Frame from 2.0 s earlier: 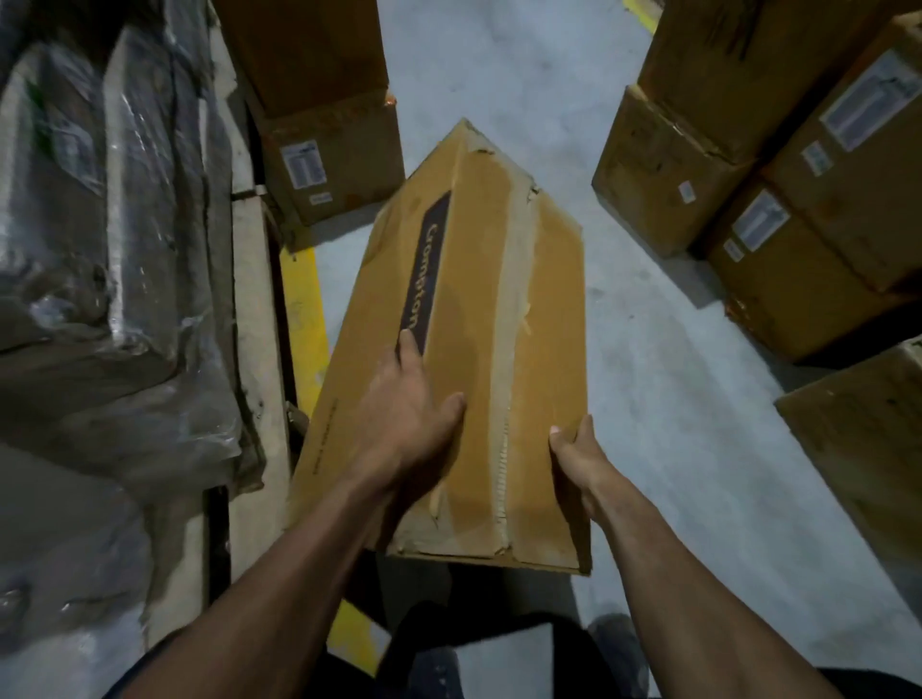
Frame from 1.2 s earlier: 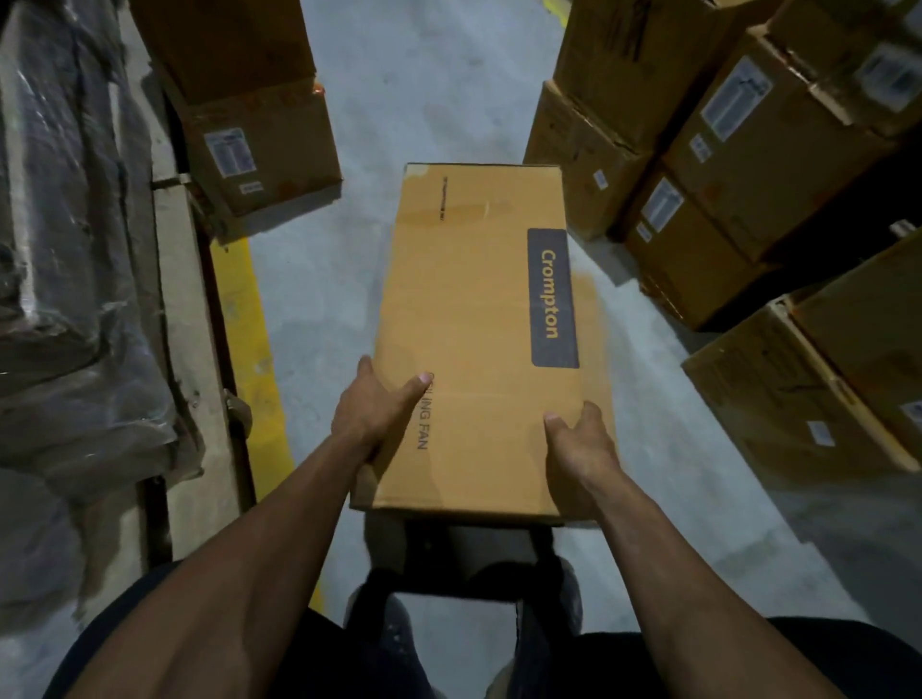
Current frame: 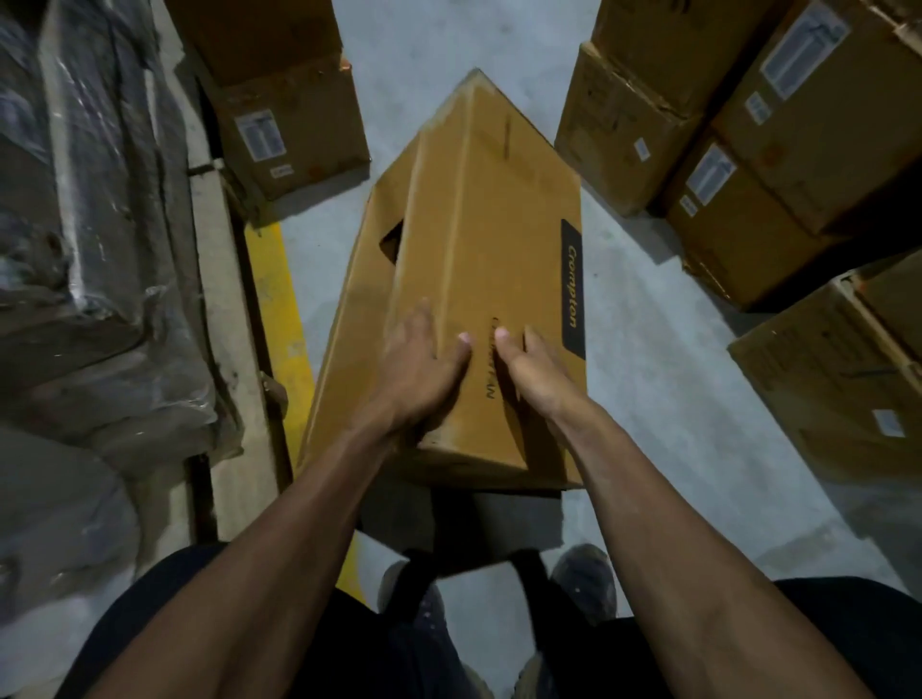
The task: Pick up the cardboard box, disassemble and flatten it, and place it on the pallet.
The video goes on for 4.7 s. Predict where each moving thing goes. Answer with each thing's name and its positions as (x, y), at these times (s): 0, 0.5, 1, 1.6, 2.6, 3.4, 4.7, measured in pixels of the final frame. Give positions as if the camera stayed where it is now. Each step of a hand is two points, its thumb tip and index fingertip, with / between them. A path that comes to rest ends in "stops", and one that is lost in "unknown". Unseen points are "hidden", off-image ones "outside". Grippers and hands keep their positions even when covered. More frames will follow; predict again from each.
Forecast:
brown Crompton ceiling fan box: (461, 295) (472, 312) (517, 308) (470, 275) (480, 288) (488, 299) (462, 371)
left hand: (465, 328)/(433, 299) (401, 366)/(359, 357) (431, 348)/(421, 373) (368, 289)/(321, 322) (405, 352)/(416, 372) (408, 395)/(400, 369) (370, 414)/(361, 398)
right hand: (499, 321)/(528, 321) (534, 321)/(573, 304) (598, 315)/(617, 326) (568, 303)/(562, 313) (486, 333)/(505, 323) (511, 451)/(496, 424) (509, 418)/(541, 410)

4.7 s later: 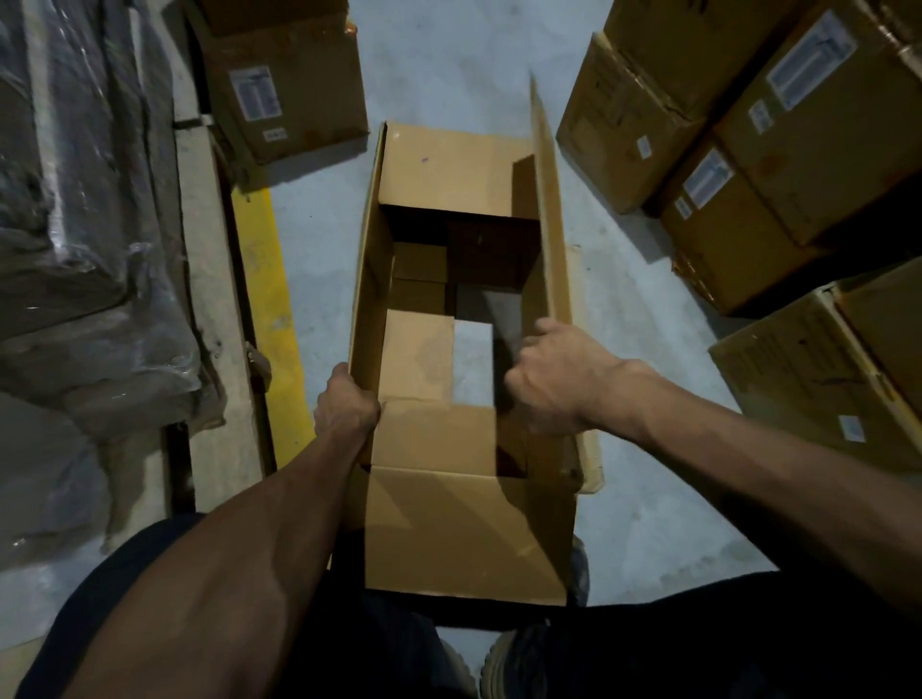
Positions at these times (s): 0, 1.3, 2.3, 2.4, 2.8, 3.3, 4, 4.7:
brown Crompton ceiling fan box: (461, 353) (467, 392) (460, 338) (460, 336) (456, 304) (461, 330) (449, 366) (484, 328)
left hand: (362, 391)/(354, 376) (353, 422)/(340, 428) (457, 210)/(448, 213) (454, 188)/(444, 194) (494, 180)/(478, 157) (487, 204)/(473, 180) (361, 378)/(328, 316) (362, 334)/(354, 264)
right hand: (508, 402)/(541, 396) (559, 435)/(564, 434) (545, 323)/(559, 303) (548, 320)/(561, 303) (555, 318)/(562, 304) (553, 322)/(562, 306) (554, 371)/(568, 348) (594, 368)/(611, 341)

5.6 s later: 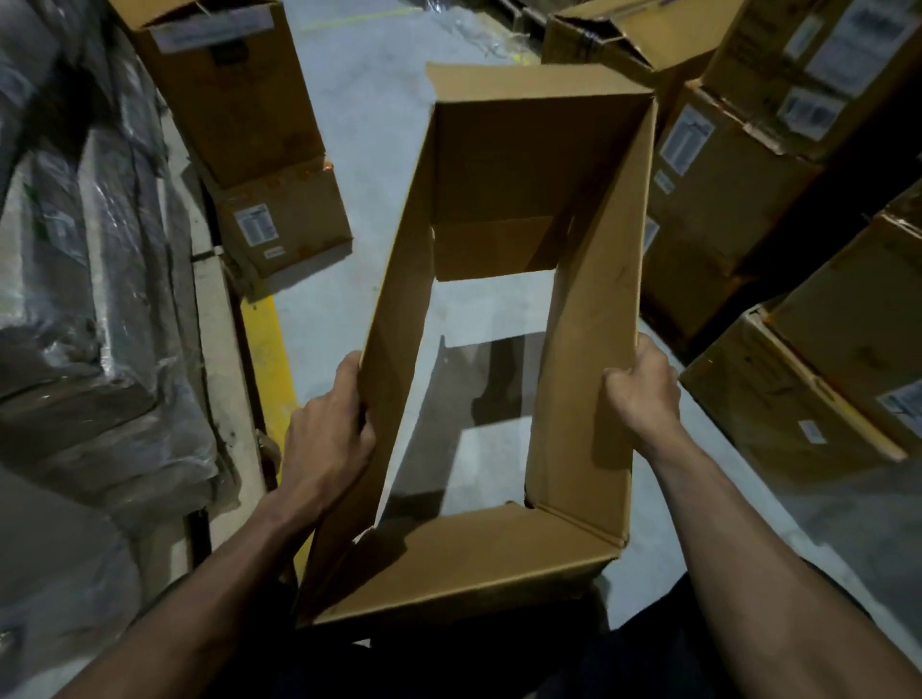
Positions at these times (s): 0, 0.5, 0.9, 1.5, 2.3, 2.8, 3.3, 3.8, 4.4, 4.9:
brown Crompton ceiling fan box: (497, 353) (576, 381) (637, 315) (504, 290) (510, 241) (480, 345) (473, 361) (446, 327) outside outside
left hand: (369, 403)/(359, 349) (461, 479)/(458, 431) (535, 442)/(526, 383) (475, 278)/(467, 278) (441, 231)/(437, 248) (390, 439)/(395, 454) (396, 439)/(403, 434) (361, 415)/(356, 411) (237, 188)/(248, 212) outside
right hand: (606, 356)/(616, 334) (632, 342)/(650, 325) (626, 327)/(625, 314) (531, 334)/(556, 311) (610, 364)/(617, 369) (574, 391)/(577, 384) (579, 406)/(582, 395) (554, 400)/(560, 378) (648, 96)/(652, 75) outside

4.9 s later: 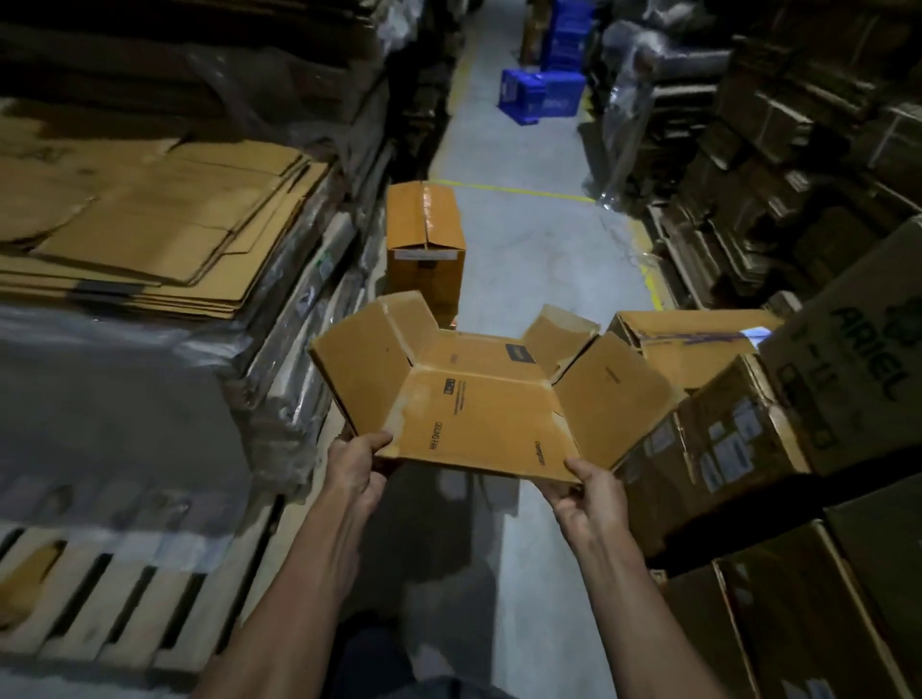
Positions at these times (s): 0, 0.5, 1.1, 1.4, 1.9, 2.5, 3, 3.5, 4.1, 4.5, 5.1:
brown Crompton ceiling fan box: (483, 396) (467, 351) (296, 183) (183, 127) (120, 57) (135, 143) (119, 300) stops
orange taped LuvLap box: (425, 242) (425, 242) (425, 242) (425, 242) (425, 242) (425, 242) (425, 242) (425, 242) (423, 277) (421, 290) (433, 284)
left hand: (392, 439)/(387, 427) (370, 441)/(350, 422) (227, 308)/(221, 289) (131, 240)/(124, 205) (125, 127)/(100, 136) (193, 210)/(199, 217) (234, 226)/(241, 233) (347, 190)/(339, 196) (407, 212)/(392, 216) (411, 227)/(389, 227) (412, 211)/(388, 216)
right hand: (560, 464)/(566, 451) (577, 429)/(572, 413) (426, 264)/(421, 262) (323, 196)/(319, 190) (240, 109)/(240, 109) (247, 176)/(245, 184) (276, 188)/(272, 187) (387, 187)/(405, 190) (442, 208)/(460, 215) (437, 215)/(459, 224) (447, 207)/(470, 215)

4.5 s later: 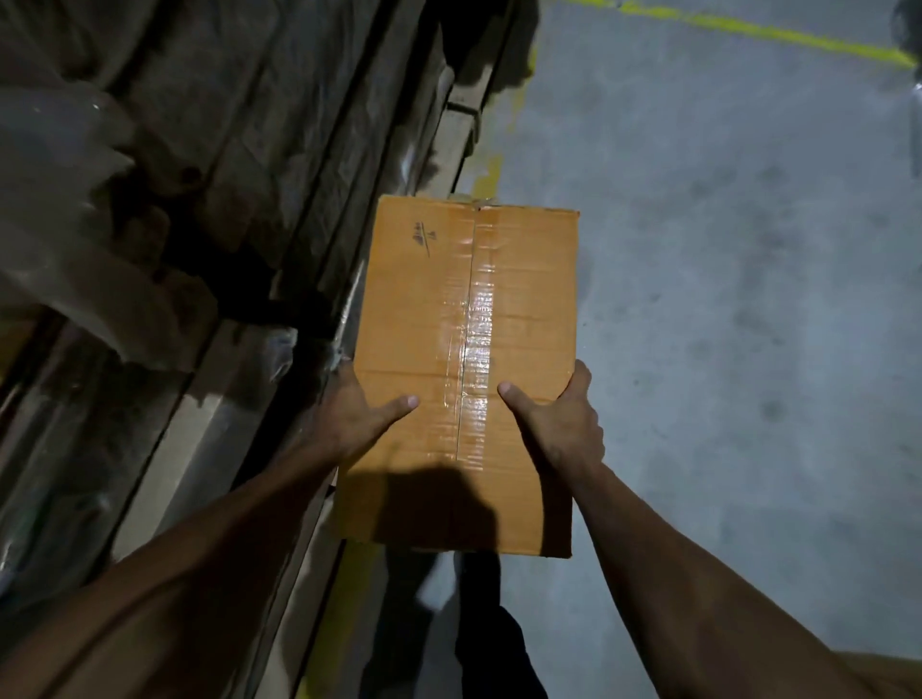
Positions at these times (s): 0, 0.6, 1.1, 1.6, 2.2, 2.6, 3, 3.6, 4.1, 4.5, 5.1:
orange taped LuvLap box: (464, 375) (457, 503) outside outside outside outside outside outside outside outside outside
left hand: (415, 400)/(362, 361) (382, 529)/(315, 464) outside outside outside outside outside outside outside outside outside
right hand: (499, 380)/(568, 364) (520, 534)/(609, 498) outside outside outside outside outside outside outside outside outside

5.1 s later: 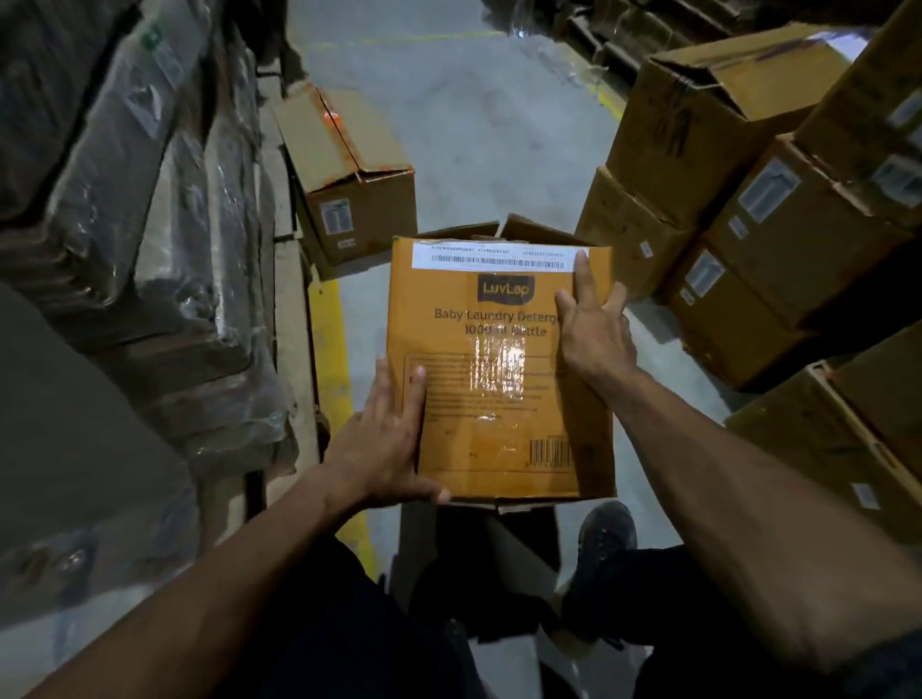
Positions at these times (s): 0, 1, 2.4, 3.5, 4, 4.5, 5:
orange taped LuvLap box: (500, 368) (495, 373) (489, 365) (488, 396) (491, 392) (469, 396) (487, 396)
left hand: (454, 495)/(412, 362) (424, 351)/(414, 303) (444, 379)/(399, 389) (472, 461)/(466, 409) (497, 418)/(465, 414) (384, 418)/(384, 385) (406, 412)/(399, 419)
right hand: (562, 287)/(588, 248) (548, 360)/(587, 317) (529, 384)/(571, 376) (513, 444)/(518, 407) (514, 448)/(520, 411) (516, 449)/(522, 413) (510, 443)/(514, 415)

